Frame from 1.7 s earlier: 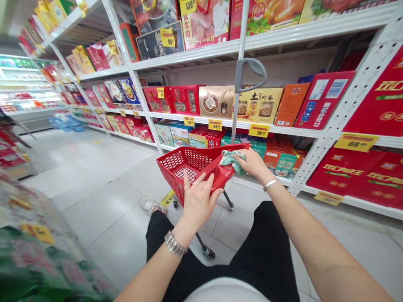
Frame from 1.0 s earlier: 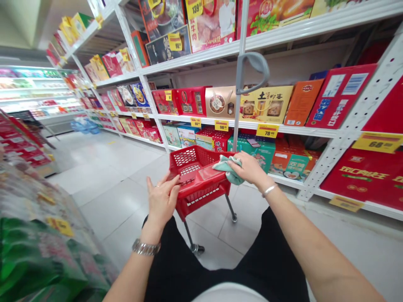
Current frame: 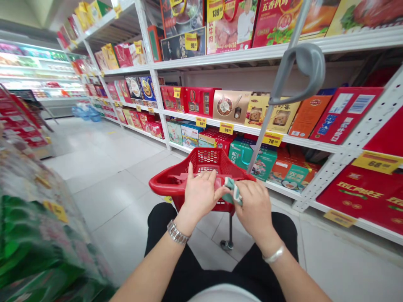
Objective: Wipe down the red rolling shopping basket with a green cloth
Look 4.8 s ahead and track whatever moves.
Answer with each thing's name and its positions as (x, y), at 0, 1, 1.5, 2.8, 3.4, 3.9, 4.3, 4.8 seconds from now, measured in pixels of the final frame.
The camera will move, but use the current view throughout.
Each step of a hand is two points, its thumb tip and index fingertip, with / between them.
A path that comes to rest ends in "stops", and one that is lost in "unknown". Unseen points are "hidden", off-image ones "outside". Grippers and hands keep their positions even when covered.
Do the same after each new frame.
red rolling shopping basket: (205, 176) (203, 179) (212, 180) (217, 182) (209, 181) (205, 182) stops
green cloth: (233, 190) (197, 212) (229, 203) (232, 188) (200, 190) (244, 192) (226, 191) (209, 188)
left hand: (225, 184)/(217, 172) (175, 176)/(186, 175) (164, 166)/(169, 161) (209, 194)/(213, 187) (192, 176)/(187, 175) (189, 173)/(187, 171) stops
right hand: (236, 192)/(233, 184) (202, 216)/(196, 206) (235, 202)/(229, 192) (231, 188)/(232, 185) (204, 193)/(201, 186) (247, 195)/(242, 189) (229, 193)/(226, 189) (216, 190)/(213, 188)

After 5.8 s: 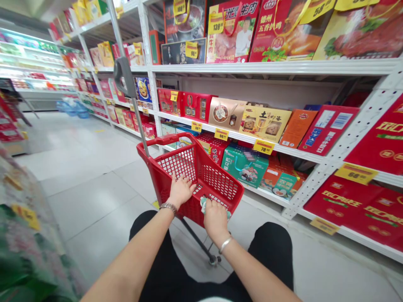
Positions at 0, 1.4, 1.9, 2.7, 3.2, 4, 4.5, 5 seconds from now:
red rolling shopping basket: (193, 183) (187, 190) (191, 192) (211, 190) (217, 189) (211, 189) (212, 189) (219, 190)
green cloth: (205, 204) (194, 232) (223, 225) (198, 232) (214, 238) (231, 195) (230, 196) (232, 200)
left hand: (195, 184)/(195, 187) (190, 194)/(182, 198) (201, 200)/(195, 202) (197, 202)/(196, 198) (193, 198)/(195, 196) (184, 204)/(185, 200) (182, 200)/(181, 199) (186, 194)/(185, 194)
right hand: (211, 209)/(208, 207) (208, 234)/(194, 228) (233, 227)/(221, 220) (213, 235)/(202, 230) (228, 236)/(211, 233) (236, 194)/(226, 191) (239, 193)/(228, 190) (242, 199)/(231, 193)

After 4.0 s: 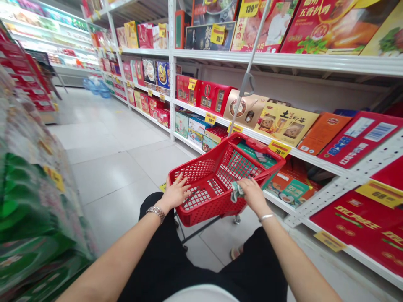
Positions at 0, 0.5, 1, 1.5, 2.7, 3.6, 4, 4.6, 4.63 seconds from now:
red rolling shopping basket: (217, 182) (219, 182) (226, 184) (232, 181) (219, 179) (203, 180) stops
green cloth: (237, 191) (236, 192) (238, 196) (202, 190) (224, 182) (273, 172) (255, 183) (252, 181) (251, 181)
left hand: (190, 191)/(191, 188) (188, 187)/(187, 186) (193, 182)/(191, 182) (199, 180)/(199, 181) (203, 172)/(203, 174) (202, 174)/(203, 177) (201, 175)/(201, 178) (198, 174)/(201, 178) (197, 174)/(200, 178)
right hand: (243, 191)/(232, 186) (246, 191)/(235, 186) (248, 198)/(237, 190) (210, 189)/(207, 188) (232, 181)/(230, 183) (284, 179)/(272, 161) (249, 195)/(248, 189) (251, 185)/(251, 182) (248, 185)/(249, 183)

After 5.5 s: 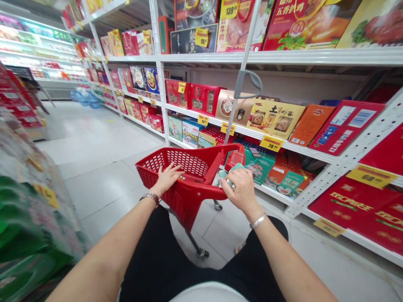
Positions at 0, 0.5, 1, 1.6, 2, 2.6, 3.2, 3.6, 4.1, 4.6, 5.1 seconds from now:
red rolling shopping basket: (189, 178) (194, 175) (207, 174) (209, 172) (210, 169) (214, 174) (215, 181) (214, 179) (214, 177) (212, 176) (211, 175)
green cloth: (227, 175) (208, 187) (249, 167) (243, 169) (208, 178) (243, 165) (226, 181) (247, 181) (204, 177) (228, 180) (247, 181)
left hand: (178, 173)/(186, 173) (176, 162)/(177, 158) (216, 178)/(214, 172) (182, 153)/(183, 154) (207, 159)/(208, 156) (196, 159)/(196, 156) (181, 157)/(181, 152) (179, 156)/(180, 154) (179, 157)/(180, 155) (174, 153)/(177, 152) (173, 151)/(175, 151)
right hand: (222, 179)/(225, 187) (202, 201)/(203, 194) (251, 171)/(252, 170) (245, 169)/(246, 173) (207, 186)/(207, 183) (243, 168)/(244, 164) (232, 187)/(225, 181) (251, 184)/(246, 180) (210, 182)/(207, 176) (233, 183)/(229, 179) (249, 183)/(247, 181)

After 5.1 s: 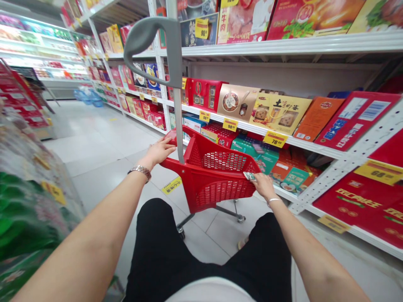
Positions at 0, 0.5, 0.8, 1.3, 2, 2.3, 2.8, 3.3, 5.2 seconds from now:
green cloth: (250, 177) (204, 172) (212, 175) (241, 175) (211, 173) (218, 175) (238, 176) (234, 179) (229, 190)
right hand: (252, 180)/(250, 177) (206, 177)/(208, 174) (217, 178)/(215, 175) (238, 178)/(239, 172) (213, 176)/(210, 171) (219, 178)/(217, 174) (241, 179)/(238, 174) (237, 181)/(234, 178) (234, 195)/(230, 186)

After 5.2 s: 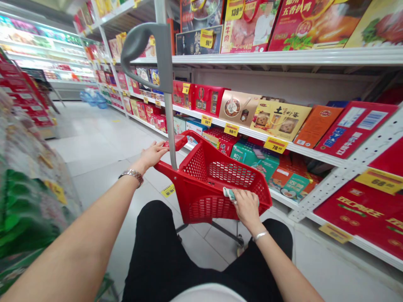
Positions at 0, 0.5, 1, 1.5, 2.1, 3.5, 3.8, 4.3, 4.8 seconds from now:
green cloth: (230, 195) (249, 205) (247, 205) (221, 200) (227, 191) (220, 183) (218, 185) (200, 181) (217, 186)
right hand: (234, 199)/(231, 190) (250, 197)/(253, 206) (271, 160)/(265, 171) (216, 184)/(218, 180) (235, 184)/(226, 177) (225, 177)/(219, 176) (216, 193)/(220, 173) (210, 186)/(201, 172) (218, 195)/(217, 177)

